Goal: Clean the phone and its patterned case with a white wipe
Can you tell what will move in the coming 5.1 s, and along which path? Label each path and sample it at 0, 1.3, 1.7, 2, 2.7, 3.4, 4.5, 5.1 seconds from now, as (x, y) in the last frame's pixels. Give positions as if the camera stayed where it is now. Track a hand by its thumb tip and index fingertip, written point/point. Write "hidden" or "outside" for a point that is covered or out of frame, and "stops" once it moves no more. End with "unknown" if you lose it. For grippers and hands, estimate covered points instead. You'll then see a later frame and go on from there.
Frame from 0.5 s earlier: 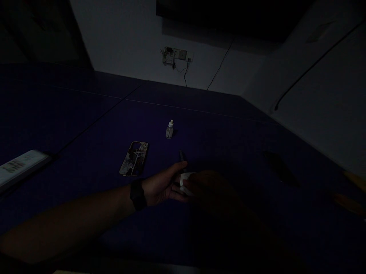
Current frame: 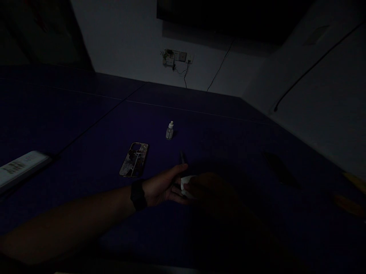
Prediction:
dark smartphone: (185, 179) (185, 180) (188, 182) (192, 196) (189, 192) (190, 192) (188, 190) (187, 190)
white wipe: (186, 186) (185, 192) (202, 180) (198, 167) (191, 181) (192, 188) (188, 202) (187, 192)
left hand: (187, 164)/(193, 181) (187, 166)/(192, 184) (194, 184)/(194, 182) (197, 210)/(196, 188) (196, 203)/(195, 184) (194, 207)/(192, 187) (187, 175)/(194, 194) (188, 174)/(195, 193)
right hand: (192, 196)/(182, 192) (185, 201)/(179, 198) (203, 190)/(196, 184) (202, 175)/(194, 169) (194, 186)/(190, 183) (195, 197)/(194, 196) (193, 216)/(192, 209) (190, 205)/(187, 198)

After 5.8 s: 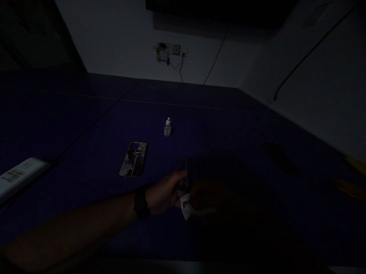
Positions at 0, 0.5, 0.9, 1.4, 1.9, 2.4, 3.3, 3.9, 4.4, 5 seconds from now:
dark smartphone: (187, 186) (189, 188) (189, 188) (188, 187) (189, 188) (189, 189) (191, 196) stops
white wipe: (188, 207) (189, 185) (189, 216) (189, 225) (189, 185) (189, 199) (198, 164) (201, 162) (194, 190) (193, 181)
right hand: (190, 211)/(185, 204) (192, 197)/(188, 190) (193, 224)/(188, 216) (192, 230)/(181, 212) (193, 197)/(188, 191) (194, 214)/(186, 203) (201, 168)/(195, 167) (203, 165)/(198, 167) (195, 196)/(194, 191) (195, 188)/(193, 185)

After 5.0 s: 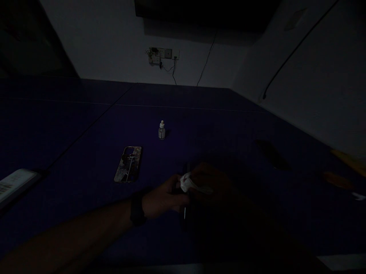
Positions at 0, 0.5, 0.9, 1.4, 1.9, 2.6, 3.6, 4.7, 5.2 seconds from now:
dark smartphone: (186, 196) (184, 192) (181, 191) (179, 188) (179, 188) (182, 198) (184, 206) (184, 196) (183, 192)
white wipe: (188, 183) (186, 216) (181, 208) (180, 222) (179, 224) (187, 176) (195, 170) (184, 208) (184, 235)
left hand: (189, 199)/(188, 184) (186, 180)/(185, 183) (183, 175)/(186, 185) (177, 166)/(186, 187) (177, 166)/(187, 187) (188, 195)/(193, 181) (196, 219)/(195, 188) (186, 179)/(187, 184) (184, 173)/(187, 186)
right hand: (190, 189)/(188, 186) (189, 225)/(188, 218) (184, 216)/(181, 210) (187, 234)/(177, 220) (184, 223)/(179, 223) (189, 182)/(183, 178) (197, 177)/(193, 179) (185, 222)/(185, 215) (184, 238)/(183, 238)

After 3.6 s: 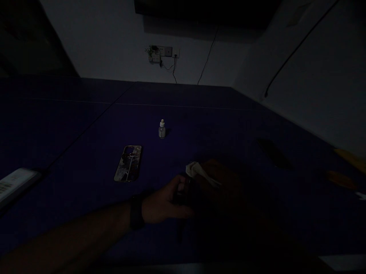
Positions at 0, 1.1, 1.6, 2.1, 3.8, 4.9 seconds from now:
dark smartphone: (184, 205) (184, 195) (183, 192) (183, 192) (185, 203) (181, 197)
white wipe: (195, 170) (184, 207) (184, 234) (215, 173) (192, 203) (192, 211)
left hand: (196, 218)/(195, 187) (186, 178)/(187, 183) (183, 172)/(187, 185) (194, 227)/(190, 180) (192, 243)/(191, 186) (185, 231)/(191, 176)
right hand: (197, 177)/(192, 178) (185, 221)/(185, 215) (184, 238)/(183, 237) (210, 178)/(209, 179) (193, 216)/(185, 208) (187, 224)/(183, 208)

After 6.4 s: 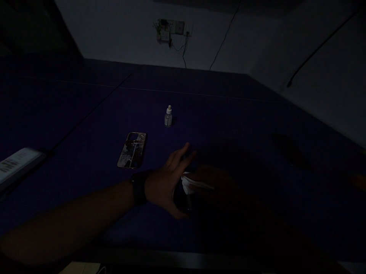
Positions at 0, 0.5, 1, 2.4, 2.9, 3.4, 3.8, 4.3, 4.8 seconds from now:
white wipe: (190, 184) (190, 198) (191, 202) (191, 183) (191, 178) (191, 185) (194, 157) (194, 156) (193, 163)
left hand: (184, 227)/(195, 152) (182, 229)/(196, 154) (183, 229)/(197, 153) (183, 229)/(196, 153) (185, 228)/(186, 147) stops
right hand: (193, 191)/(183, 181) (193, 205)/(183, 192) (191, 206)/(183, 198) (190, 189)/(185, 184) (189, 179)/(188, 180) (189, 184)/(189, 183) (189, 156)/(186, 160) (188, 155)/(185, 157) (188, 164)/(185, 164)

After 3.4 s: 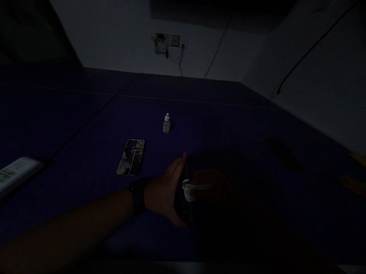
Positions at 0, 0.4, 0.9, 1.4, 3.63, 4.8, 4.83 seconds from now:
white wipe: (190, 190) (192, 162) (192, 162) (191, 169) (191, 216) (186, 186) (185, 181)
right hand: (188, 189)/(187, 189) (187, 162)/(185, 166) (186, 161)/(183, 163) (186, 170)/(183, 169) (192, 226)/(183, 213) (193, 196)/(183, 189) (192, 191)/(184, 186)

